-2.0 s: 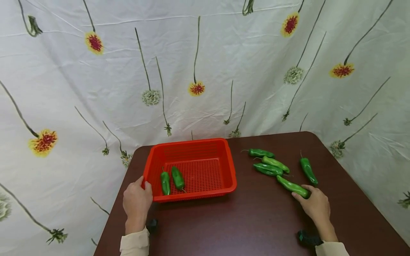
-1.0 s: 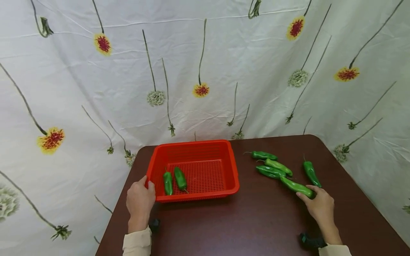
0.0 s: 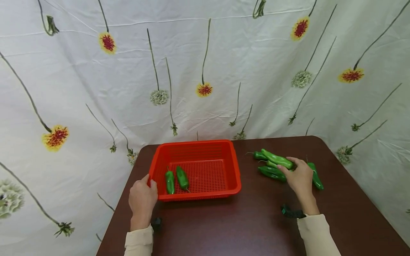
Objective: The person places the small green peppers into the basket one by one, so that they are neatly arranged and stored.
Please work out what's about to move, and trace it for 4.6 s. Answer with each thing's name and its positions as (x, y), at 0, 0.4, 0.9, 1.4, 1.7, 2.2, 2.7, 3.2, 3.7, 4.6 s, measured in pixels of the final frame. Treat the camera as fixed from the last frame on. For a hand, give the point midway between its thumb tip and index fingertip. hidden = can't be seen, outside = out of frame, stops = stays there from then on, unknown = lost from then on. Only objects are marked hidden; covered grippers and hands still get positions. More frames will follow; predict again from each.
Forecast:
long light green pepper: (277, 159) (263, 148) (251, 144) (233, 143) (228, 145) (223, 147) (217, 151) (208, 155) (201, 162) (195, 176)
right hand: (275, 162) (260, 151) (248, 146) (231, 145) (226, 147) (221, 148) (214, 152) (205, 158) (196, 165) (190, 180)

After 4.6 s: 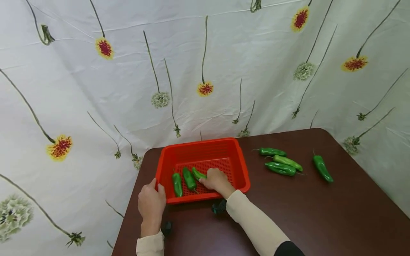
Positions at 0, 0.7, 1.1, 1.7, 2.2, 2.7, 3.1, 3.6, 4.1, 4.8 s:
red plastic basket: (202, 171) (203, 169) (205, 171) (216, 189) (218, 189) (218, 188) (218, 188) (216, 188) stops
long light green pepper: (201, 176) (200, 177) (210, 197) stops
left hand: (150, 180) (150, 178) (152, 183) (156, 199) (165, 189) (168, 191) (167, 190) (166, 189) (156, 191) (156, 192)
right hand: (196, 181) (199, 180) (239, 162) (254, 187) (253, 186) (253, 185) (252, 184) (252, 183) (254, 183) (286, 167)

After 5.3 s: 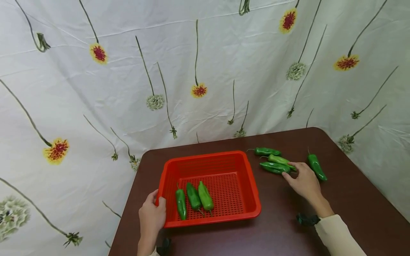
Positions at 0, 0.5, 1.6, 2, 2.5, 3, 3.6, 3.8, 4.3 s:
dark green pepper: (275, 168) (275, 169) (274, 168) (273, 169) (275, 164) (265, 150) (235, 150) (227, 156) (218, 171)
right hand: (277, 168) (272, 169) (271, 172) (270, 173) (271, 167) (262, 154) (232, 155) (223, 161) (214, 176)

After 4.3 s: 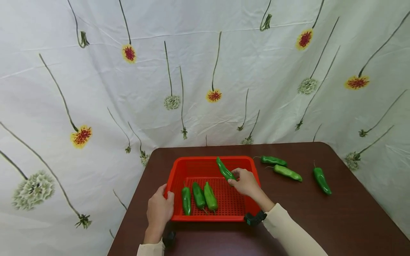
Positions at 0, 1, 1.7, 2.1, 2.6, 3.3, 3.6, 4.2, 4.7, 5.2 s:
dark green pepper: (226, 172) (219, 183) (217, 187) stops
right hand: (221, 177) (215, 191) (212, 191) (213, 191) (210, 185) (238, 143) (262, 140) (283, 156) (283, 168) (281, 172)

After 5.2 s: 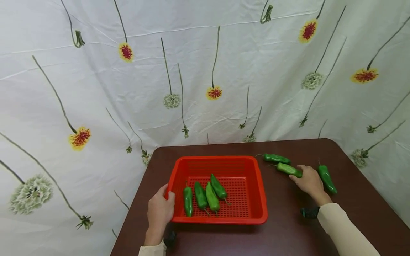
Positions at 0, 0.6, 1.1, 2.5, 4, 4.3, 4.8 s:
light green pepper with curved stem: (290, 170) (288, 170) (287, 170) (289, 154) (233, 165) (229, 173) (227, 181)
right hand: (284, 171) (283, 172) (282, 172) (283, 157) (226, 164) (223, 172) (221, 180)

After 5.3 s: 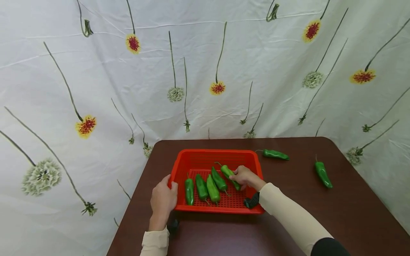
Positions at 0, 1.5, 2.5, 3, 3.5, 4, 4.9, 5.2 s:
right hand: (223, 175) (221, 182) (219, 169) (227, 151) (248, 140) (287, 141) (324, 162) (330, 167)

